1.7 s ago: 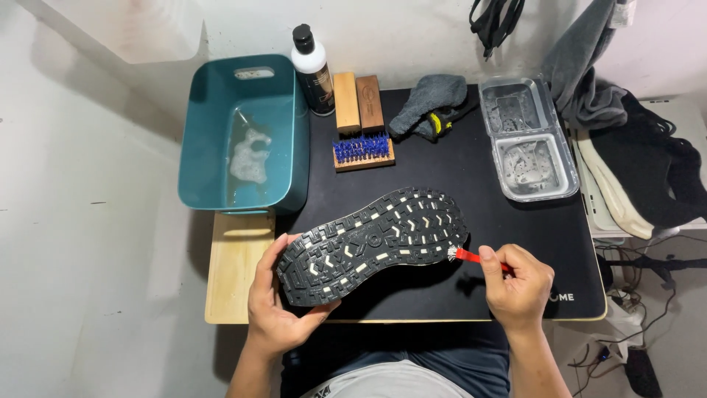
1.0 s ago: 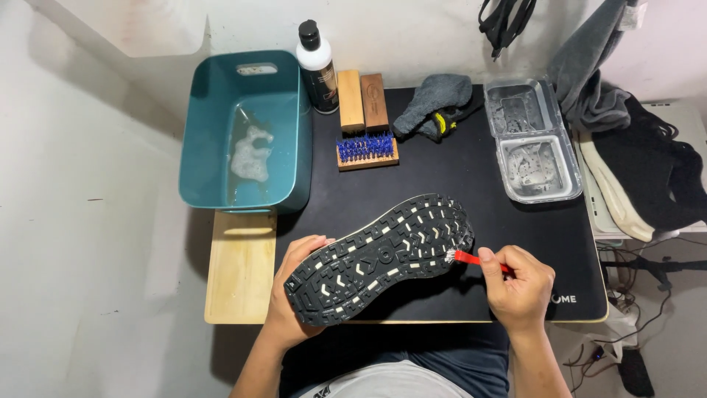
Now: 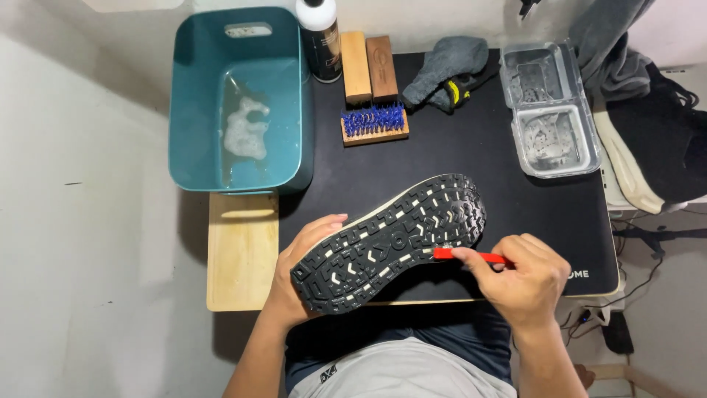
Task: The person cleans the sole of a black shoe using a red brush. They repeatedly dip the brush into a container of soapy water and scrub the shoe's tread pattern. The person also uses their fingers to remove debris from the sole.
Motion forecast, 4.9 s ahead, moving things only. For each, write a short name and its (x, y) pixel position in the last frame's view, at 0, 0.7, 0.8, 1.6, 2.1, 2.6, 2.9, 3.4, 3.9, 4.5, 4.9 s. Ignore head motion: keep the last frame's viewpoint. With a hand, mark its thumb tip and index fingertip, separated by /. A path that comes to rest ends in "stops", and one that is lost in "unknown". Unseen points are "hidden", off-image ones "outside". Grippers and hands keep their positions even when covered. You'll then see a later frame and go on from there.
black shoe with patterned sole: (390, 242) (387, 245) (389, 246) (391, 241) (389, 243) (389, 239) (389, 239) (389, 238) (384, 243) (369, 256) (356, 258)
red brush: (482, 256) (492, 245) (519, 236) (524, 230) stops
left hand: (350, 279)/(341, 230) (347, 280)/(338, 231) (346, 280)/(339, 231) (366, 281)/(338, 226) (365, 285)/(339, 228) (365, 281)/(339, 227) (365, 278)/(339, 227) (365, 282)/(339, 225) (360, 284)/(334, 228) (334, 290)/(324, 235) (327, 312)/(318, 235)
right hand: (453, 247)/(501, 274) (463, 233)/(522, 268) (491, 223)/(540, 258) (453, 260)/(447, 253) (457, 261)/(447, 258) (450, 257)/(452, 257) (455, 254)/(463, 257) (466, 250)/(461, 252) (464, 235)/(462, 242) (252, 117)/(256, 131) (265, 103)/(273, 119)

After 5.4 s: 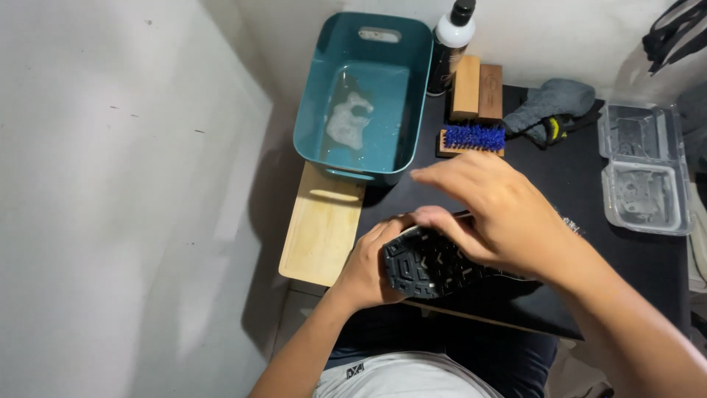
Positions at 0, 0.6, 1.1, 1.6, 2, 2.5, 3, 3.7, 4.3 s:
black shoe with patterned sole: (464, 256) (484, 254) (489, 253) (488, 256) (494, 260) (496, 260) (498, 259) (503, 257) (497, 251)
left hand: (419, 273)/(420, 220) (318, 228)/(299, 218) (303, 220)/(301, 219) (284, 213)/(288, 213) (340, 133)/(334, 137) (348, 113)/(352, 114) (362, 106)/(363, 110) (462, 315)/(444, 234) (460, 309)/(424, 213)
right hand: (419, 218)/(415, 179) (454, 289)/(458, 212) (455, 288)/(462, 214) (455, 289)/(462, 215) (458, 292)/(463, 218) (458, 293)/(464, 217) (460, 293)/(465, 217) (484, 280)/(498, 223) (607, 283)/(624, 274)

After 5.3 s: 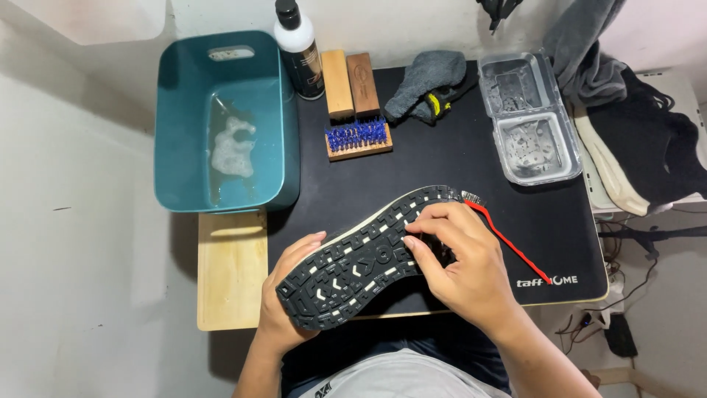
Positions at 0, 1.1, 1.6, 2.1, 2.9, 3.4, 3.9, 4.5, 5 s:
black shoe with patterned sole: (376, 255) (371, 259) (372, 260) (405, 240) (371, 267) (381, 260) stops
red brush: (505, 240) (505, 240) (505, 240) (505, 240) (505, 240) (505, 240) (512, 239) (511, 232) (515, 216)
left hand: (338, 297)/(319, 246) (337, 304)/(318, 248) (335, 304)/(317, 248) (319, 298)/(311, 258) (317, 298)/(314, 256) (334, 298)/(324, 251) (346, 301)/(327, 248) (351, 302)/(332, 247) (353, 295)/(334, 246)
right hand: (411, 236)/(411, 231) (401, 230)/(403, 235) (412, 202)/(412, 210) (160, 302)/(197, 307) outside/(236, 381) (424, 317)/(440, 323) (528, 247)/(529, 249) (533, 245)/(526, 251) (510, 254)/(510, 246)

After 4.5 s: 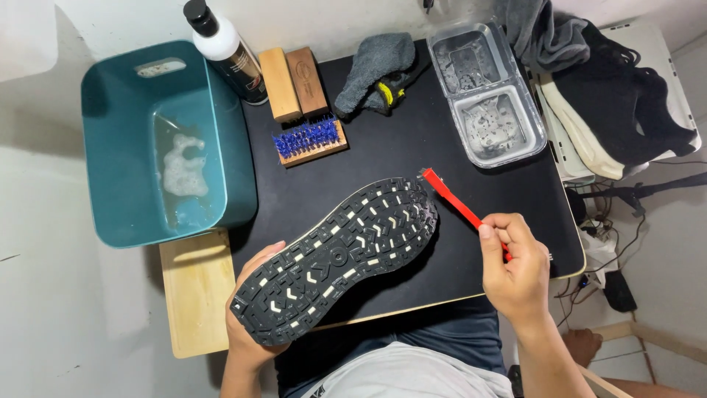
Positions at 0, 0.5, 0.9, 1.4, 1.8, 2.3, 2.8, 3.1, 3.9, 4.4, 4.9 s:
black shoe with patterned sole: (336, 258) (335, 258) (336, 260) (334, 261) (330, 261) (300, 276) (283, 282) (287, 283) (324, 265) (330, 263) (331, 261)
red brush: (471, 216) (476, 197) (476, 197) (476, 197) (476, 197) hidden hidden hidden (471, 202) (476, 210) (477, 209)
left hand: (301, 311)/(277, 256) (304, 303)/(280, 255) (305, 308)/(279, 255) (300, 308)/(275, 258) (294, 307)/(271, 258) (262, 310)/(254, 264) (260, 326)/(240, 267) (263, 326)/(243, 267) (284, 308)/(267, 263) (307, 303)/(281, 251) (305, 308)/(274, 254)
right hand: (489, 227)/(484, 234) (468, 239)/(467, 231) (465, 233)/(461, 237) (459, 233)/(466, 245) (463, 245)/(462, 250) (233, 212)/(246, 223) (158, 147)/(155, 158) (156, 156)/(166, 159) (499, 233)/(481, 213) (499, 232)/(504, 234) (493, 225)/(502, 209)

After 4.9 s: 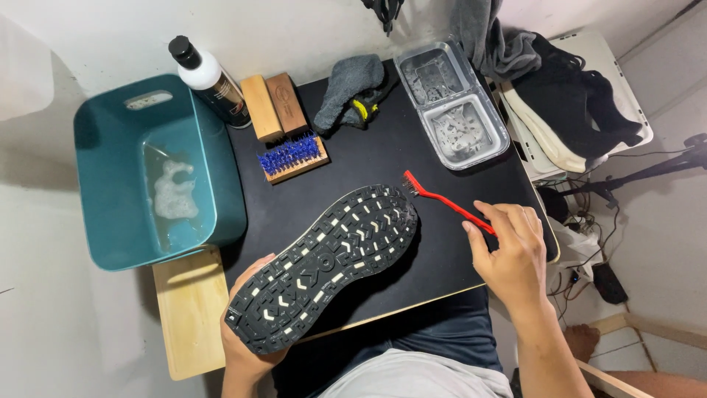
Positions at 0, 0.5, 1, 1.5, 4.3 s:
black shoe with patterned sole: (321, 266) (323, 268) (321, 271) (320, 277) (299, 289)
left hand: (299, 314)/(266, 264) (300, 323)/(261, 266) (302, 328)/(258, 268) (307, 331)/(256, 271) outside
right hand: (470, 220)/(477, 205) (477, 218)/(477, 216) (471, 223)/(471, 220) (466, 222)/(462, 215) (465, 223)/(465, 221)

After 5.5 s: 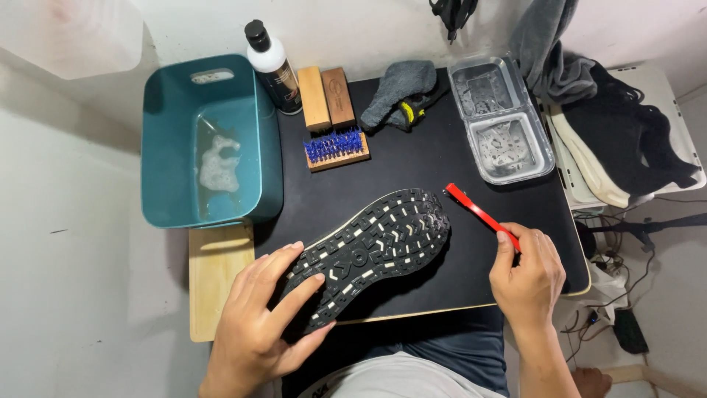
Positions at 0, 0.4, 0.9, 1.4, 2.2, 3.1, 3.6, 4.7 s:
red brush: (487, 219) (491, 218) (541, 172) (545, 177) (542, 183) (539, 184) (541, 183) (551, 185)
left hand: (330, 315)/(315, 277) (333, 325)/(255, 255) (273, 276)/(283, 249) (338, 317)/(287, 252) (277, 283)/(281, 252) (285, 283)/(280, 249) (282, 278)/(287, 246) (296, 277)/(305, 249)
right hand: (507, 233)/(504, 230) (511, 230)/(507, 227) (562, 197)/(553, 175) (565, 199)/(559, 185) (557, 207)/(554, 192) (558, 210)/(553, 197) (555, 206)/(557, 194) (572, 212)/(566, 197)

